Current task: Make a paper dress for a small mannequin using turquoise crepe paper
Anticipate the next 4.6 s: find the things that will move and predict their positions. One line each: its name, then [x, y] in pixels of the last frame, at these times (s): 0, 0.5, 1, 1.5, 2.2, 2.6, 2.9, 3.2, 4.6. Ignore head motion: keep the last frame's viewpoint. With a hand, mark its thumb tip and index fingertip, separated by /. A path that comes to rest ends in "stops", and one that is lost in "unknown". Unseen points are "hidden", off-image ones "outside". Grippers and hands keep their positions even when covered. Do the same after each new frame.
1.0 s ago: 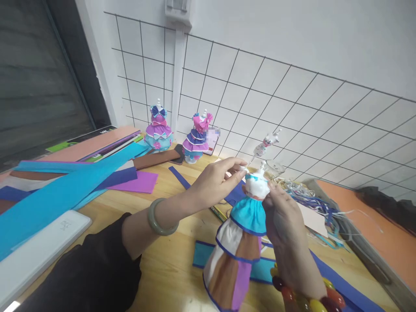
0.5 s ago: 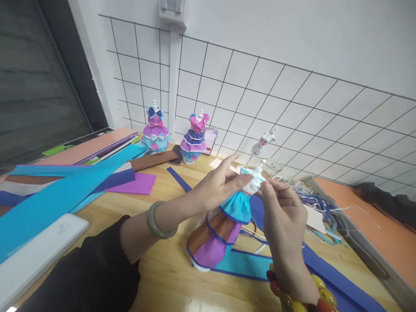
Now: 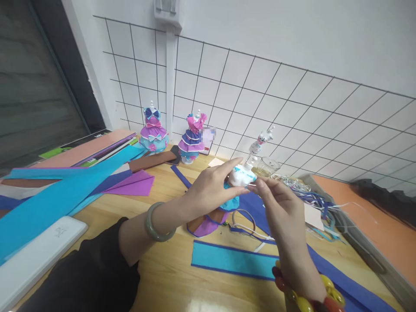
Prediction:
small mannequin in tiered turquoise, purple and brown paper dress: [224, 201] [239, 185] [239, 181] [243, 183] [243, 183] [240, 183] [242, 184] [236, 180] [237, 186]
left hand: [247, 191]/[244, 158] [247, 193]/[249, 164] [243, 189]/[250, 164] [247, 194]/[250, 168] [247, 194]/[250, 168] [245, 190]/[248, 165] [248, 193]/[250, 168] [241, 186]/[245, 164] [242, 192]/[252, 171]
right hand: [257, 182]/[252, 180] [256, 185]/[248, 189] [249, 188]/[242, 185] [253, 186]/[245, 190] [253, 185]/[246, 187] [251, 185]/[243, 185] [252, 185]/[246, 188] [251, 186]/[241, 186] [252, 186]/[247, 195]

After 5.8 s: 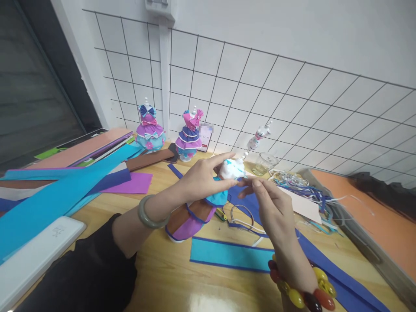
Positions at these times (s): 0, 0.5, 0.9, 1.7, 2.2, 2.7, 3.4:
small mannequin in tiered turquoise, purple and brown paper dress: [207, 202] [208, 225] [204, 233] [206, 235] [212, 231] [222, 227] [213, 220]
left hand: [236, 184]/[238, 155] [242, 187]/[246, 166] [240, 180]/[251, 174] [241, 183]/[250, 178] [238, 176]/[248, 180] [243, 182]/[245, 165] [247, 192]/[241, 165]
right hand: [252, 181]/[241, 185] [259, 182]/[256, 191] [261, 179]/[257, 193] [261, 183]/[255, 198] [262, 180]/[257, 183] [242, 189]/[239, 183] [260, 176]/[260, 195]

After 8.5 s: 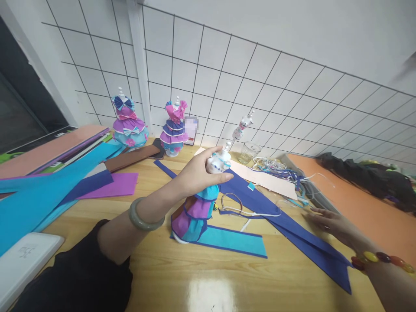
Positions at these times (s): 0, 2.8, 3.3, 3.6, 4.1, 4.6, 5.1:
small mannequin in tiered turquoise, purple and brown paper dress: [200, 205] [199, 206] [197, 206] [198, 207] [197, 205] [197, 199] [214, 169]
left hand: [234, 177]/[224, 147] [235, 179]/[225, 147] [236, 181]/[227, 148] [236, 182]/[226, 148] [236, 183]/[229, 148] [226, 174]/[222, 144] [218, 173]/[216, 149]

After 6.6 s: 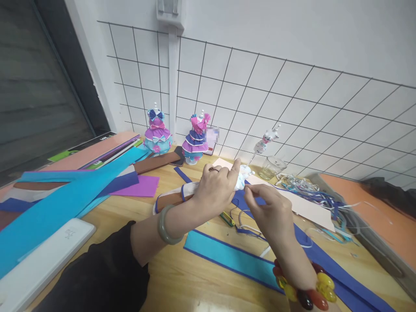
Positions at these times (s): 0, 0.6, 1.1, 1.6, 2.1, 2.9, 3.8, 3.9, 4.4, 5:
small mannequin in tiered turquoise, purple and brown paper dress: [192, 192] [193, 193] [232, 179] [212, 231] [223, 230] [241, 240] [213, 173] [212, 171] [214, 172] [218, 182]
thin dark blue paper strip: [246, 232] [246, 232] [246, 232] [246, 232] [246, 232] [246, 232] [246, 232] [246, 232] [256, 238] [267, 245]
left hand: [231, 185]/[239, 159] [231, 184]/[240, 160] [236, 182]/[233, 154] [257, 180]/[251, 188] [244, 171]/[249, 184] [265, 188]/[261, 195] [227, 153]/[226, 142] [223, 151]/[222, 139] [225, 153]/[223, 144] [229, 161]/[227, 147]
right hand: [248, 189]/[245, 194] [247, 190]/[243, 195] [253, 184]/[247, 184] [264, 185]/[254, 179] [256, 187]/[250, 191] [253, 183]/[247, 174] [250, 184]/[249, 173] [241, 190]/[240, 186] [232, 220]/[227, 219] [248, 215]/[246, 215]

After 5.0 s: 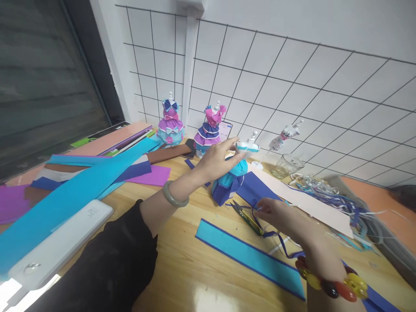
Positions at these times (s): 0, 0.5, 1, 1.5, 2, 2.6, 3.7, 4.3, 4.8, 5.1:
thin white paper strip: [261, 220] [276, 229] [288, 239] [275, 227] [275, 228] [282, 205] [298, 211] [297, 210] [306, 210] [305, 210]
thin dark blue paper strip: [281, 243] [288, 247] [283, 236] [296, 246] [296, 246] [284, 216] [274, 245] [274, 248] [281, 237] [278, 242]
left hand: [245, 155]/[244, 140] [247, 165]/[248, 143] [257, 158]/[244, 121] [267, 178]/[278, 153] [275, 192]/[297, 187] [272, 201]/[282, 187] [277, 230]/[277, 224] [274, 231]/[272, 230] [268, 216]/[262, 221] [254, 210]/[268, 211]
right hand: [258, 212]/[256, 211] [279, 227]/[284, 233] [277, 247]/[281, 267] [279, 215]/[278, 215] [278, 209]/[272, 205] [294, 205]/[289, 197] [322, 203]/[317, 196] [323, 203]/[320, 198] [333, 205]/[331, 201] [330, 204]/[329, 200]

